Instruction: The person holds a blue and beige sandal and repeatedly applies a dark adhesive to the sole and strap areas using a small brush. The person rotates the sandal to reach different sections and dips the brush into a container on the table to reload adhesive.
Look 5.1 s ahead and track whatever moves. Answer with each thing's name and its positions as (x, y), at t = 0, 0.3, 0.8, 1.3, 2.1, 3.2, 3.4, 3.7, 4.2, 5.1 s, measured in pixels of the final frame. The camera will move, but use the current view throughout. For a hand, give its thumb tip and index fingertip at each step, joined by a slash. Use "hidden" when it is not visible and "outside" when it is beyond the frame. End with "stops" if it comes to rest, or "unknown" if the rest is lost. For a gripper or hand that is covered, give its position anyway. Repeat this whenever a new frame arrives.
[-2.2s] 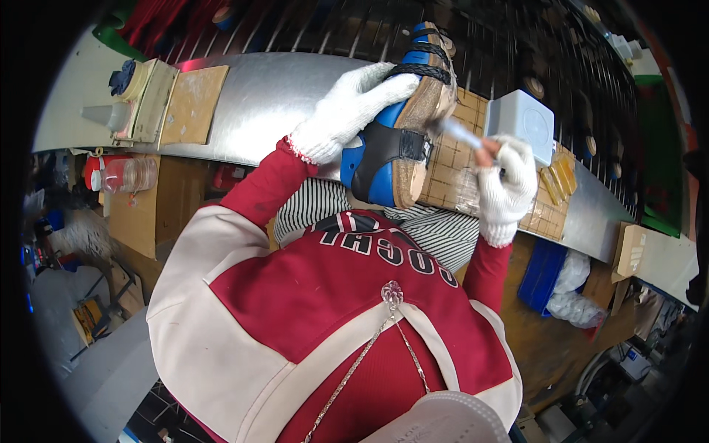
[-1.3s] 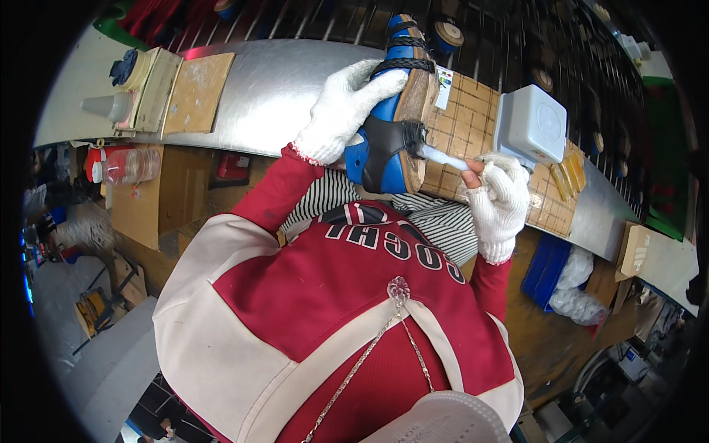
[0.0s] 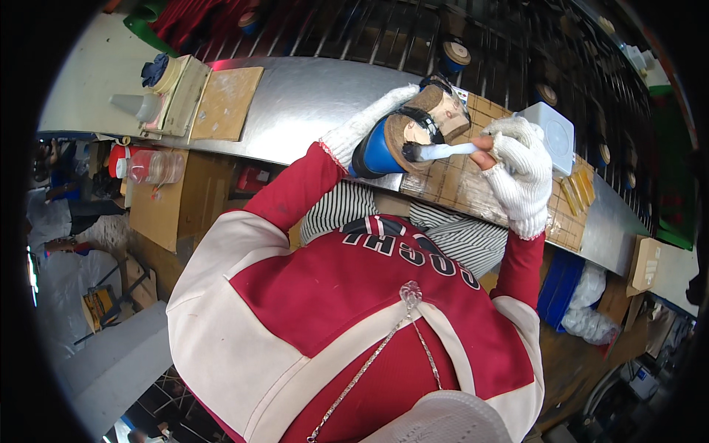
small white-handled brush: (441, 151) (424, 143) (428, 142) (450, 77) (419, 95) (429, 28) (438, 25) (481, 34) (552, 153) (527, 194)
blue and beige sandal with braided straps: (410, 127) (396, 141) (400, 121) (395, 114) (380, 121) (306, 15) (302, 22) stops
blue and beige sandal with braided straps: (455, 52) (455, 52) (455, 52) (455, 52) (455, 52) (455, 52) (440, 23) (442, 44) (438, 131) (324, 75)
left hand: (432, 130)/(453, 103) (412, 145)/(448, 130) (386, 79)/(425, 87) (375, 86)/(392, 79) (362, 103)/(379, 89) (297, 21)/(308, 21) (287, 30)/(300, 27) (289, 34)/(303, 31) (397, 128)/(431, 111) (317, 104)/(298, 61)
right hand: (470, 157)/(474, 140) (458, 148)/(461, 131) (458, 163)/(466, 151) (465, 109)/(474, 101) (446, 104)/(450, 93) (415, 44)/(442, 49) (423, 43)/(445, 45) (453, 36)/(461, 52) (534, 166)/(528, 151) (533, 216)/(538, 216)

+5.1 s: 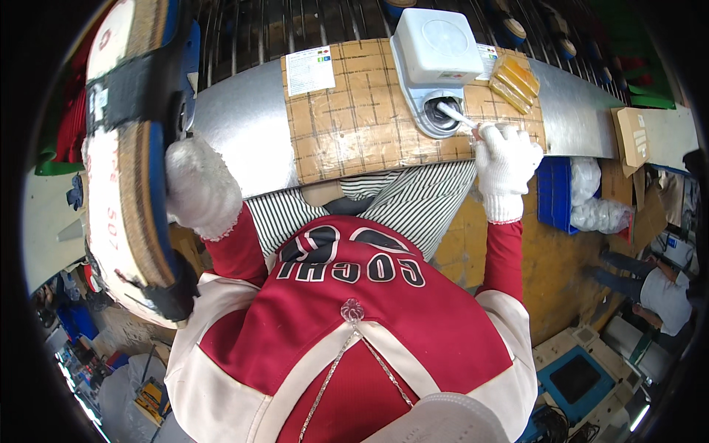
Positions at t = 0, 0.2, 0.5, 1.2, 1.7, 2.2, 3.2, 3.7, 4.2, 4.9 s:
small white-handled brush: (458, 116) (461, 121) (466, 129) (363, 89) (347, 70) (340, 88) (342, 83) (320, 63) (327, 100) (341, 78)
blue and beige sandal with braided straps: (135, 155) (154, 167) (220, 149) (260, 136) (234, 146) (206, 161) (147, 210) (162, 196) (149, 188) (146, 127)
left hand: (164, 168)/(141, 136) (171, 163)/(144, 131) (261, 130)/(220, 100) (318, 126)/(292, 93) (299, 138)/(274, 108) (289, 134)/(264, 101) (269, 105)/(234, 87) (263, 111)/(249, 93) (257, 106)/(227, 89) (255, 75)/(219, 56)
right hand: (477, 137)/(481, 135) (481, 138)/(485, 140) (479, 141)/(477, 146) (386, 115)/(393, 103) (378, 87)/(380, 70) (384, 98)/(382, 78) (383, 108)/(388, 89) (379, 83)/(382, 59) (371, 113)/(373, 92) (367, 103)/(370, 100)

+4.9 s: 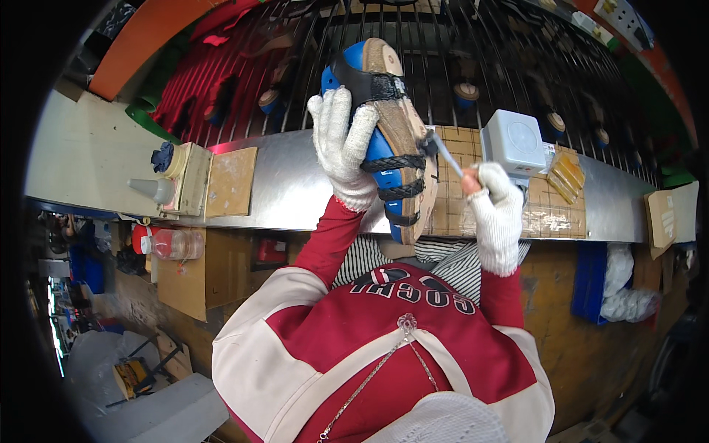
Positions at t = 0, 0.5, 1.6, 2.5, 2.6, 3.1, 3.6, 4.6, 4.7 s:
small white-handled brush: (446, 155) (443, 165) (445, 151) (451, 151) (449, 156) (443, 132) (448, 130) (522, 205) (521, 206)
blue and beige sandal with braided straps: (392, 138) (386, 139) (388, 127) (398, 124) (398, 124) (417, 133) (426, 154) (389, 175) (384, 170)
left hand: (389, 134)/(375, 111) (384, 138)/(380, 115) (383, 122)/(368, 92) (387, 121)/(374, 87) (388, 121)/(373, 87) (418, 155)/(397, 113) (429, 216)/(440, 171) (397, 171)/(398, 169) (378, 165)/(402, 171)
right hand: (462, 177)/(462, 176) (460, 188)/(466, 180) (456, 177)/(463, 169) (461, 177)/(467, 170) (459, 177)/(465, 169) (456, 151)/(460, 140) (462, 146)/(465, 133) (535, 227)/(538, 222) (535, 226)/(537, 221)

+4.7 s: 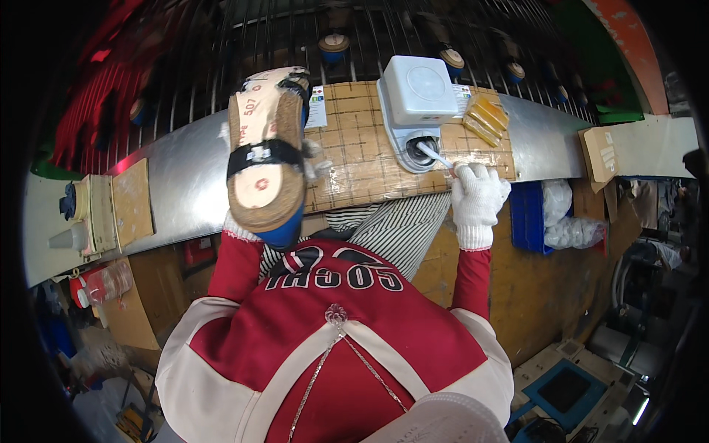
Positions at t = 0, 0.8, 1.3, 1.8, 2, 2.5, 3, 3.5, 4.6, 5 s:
small white-handled brush: (436, 156) (360, 133) (338, 114) (348, 122) (342, 127) (332, 122) (337, 153) (346, 163) (326, 161) (311, 140)
blue and beige sandal with braided straps: (269, 150) (308, 163) (282, 166) (277, 168) (277, 170) (269, 172) (276, 149) (273, 138) (241, 152) (233, 162)
left hand: (260, 147)/(290, 145) (303, 153)/(314, 133) (284, 154)/(304, 135) (275, 136)/(309, 132) (280, 138)/(302, 124) (274, 144)/(297, 127) (271, 123)/(290, 110) (269, 108)/(291, 97) (238, 117)/(261, 111) (273, 127)/(295, 91)
right hand: (456, 176)/(457, 171) (378, 154)/(386, 142) (362, 130)/(369, 117) (367, 139)/(372, 130) (363, 146)/(369, 136) (357, 139)/(365, 126) (357, 166)/(364, 154) (368, 163)/(374, 151) (347, 169)/(348, 154) (331, 145)/(332, 125)

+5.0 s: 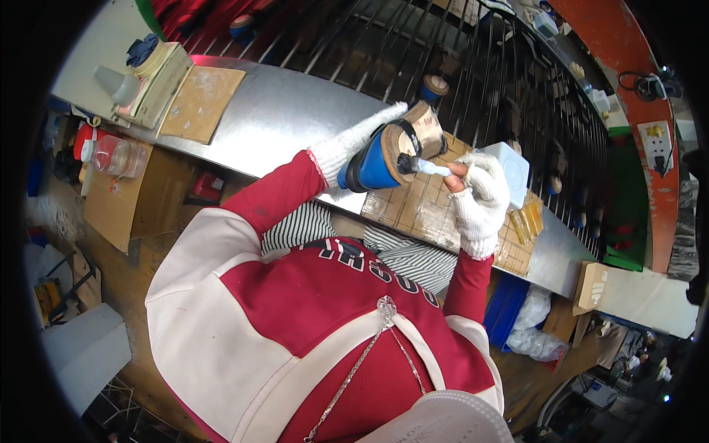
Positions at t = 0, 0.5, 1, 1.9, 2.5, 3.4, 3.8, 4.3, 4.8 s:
small white-handled brush: (427, 167) (410, 189) (411, 204) (387, 130) (439, 70) (490, 222) (481, 229) (476, 238) (464, 209)
blue and beige sandal with braided straps: (393, 147) (380, 202) (381, 221) (339, 117) (325, 22) (312, 26) stops
blue and beige sandal with black straps: (435, 84) (435, 84) (435, 84) (435, 84) (432, 69) (395, 155) (354, 129) (388, 154) (437, 175)
left hand: (413, 140)/(433, 122) (406, 183)/(429, 177) (417, 210)/(434, 201) (315, 87)/(359, 96) (307, 32)/(320, 35) (371, 176)/(394, 144) (325, 139)/(335, 112) (369, 120)/(400, 106) (405, 146)/(417, 116)
right hand: (440, 181)/(449, 167) (434, 195)/(439, 181) (438, 204)/(438, 189) (411, 158)/(419, 153) (433, 77)/(436, 86) (487, 233)/(489, 230) (482, 250)/(488, 251) (484, 249)/(479, 254) (468, 228)/(480, 223)

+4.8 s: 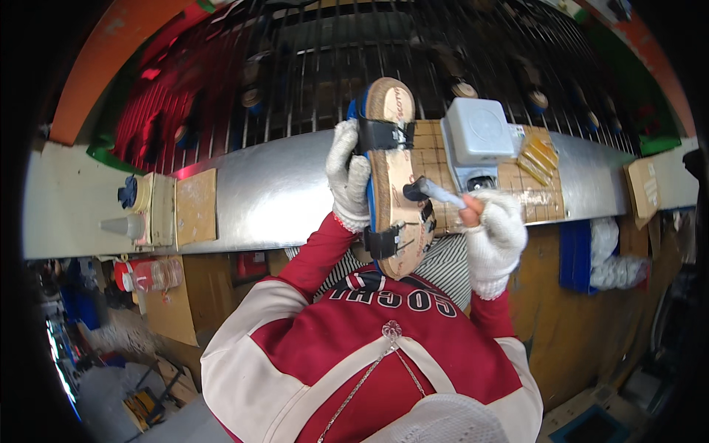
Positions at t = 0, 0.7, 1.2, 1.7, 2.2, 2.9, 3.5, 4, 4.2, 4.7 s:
small white-handled brush: (440, 194) (403, 128) (407, 150) (400, 166) (423, 130) (413, 176) (409, 166) (419, 163) (415, 149) (419, 154)
blue and beige sandal with black straps: (391, 177) (366, 184) (363, 170) (358, 147) (369, 146) (365, 158) (362, 149) (372, 148) (370, 146) (375, 141)
left hand: (353, 166)/(349, 132) (368, 181)/(358, 163) (363, 160)/(359, 149) (355, 130)/(343, 115) (363, 128)/(353, 108) (356, 149)/(350, 117) (349, 142)/(341, 105) (367, 146)/(352, 101) (364, 144)/(349, 101) (372, 148)/(349, 98)
right hand: (454, 210)/(463, 199) (431, 145)/(437, 131) (430, 164)/(435, 149) (428, 180)/(433, 162) (441, 157)/(447, 151) (429, 197)/(436, 190) (426, 183)/(430, 173) (432, 187)/(435, 181) (431, 173)/(438, 164) (431, 171)/(436, 160)

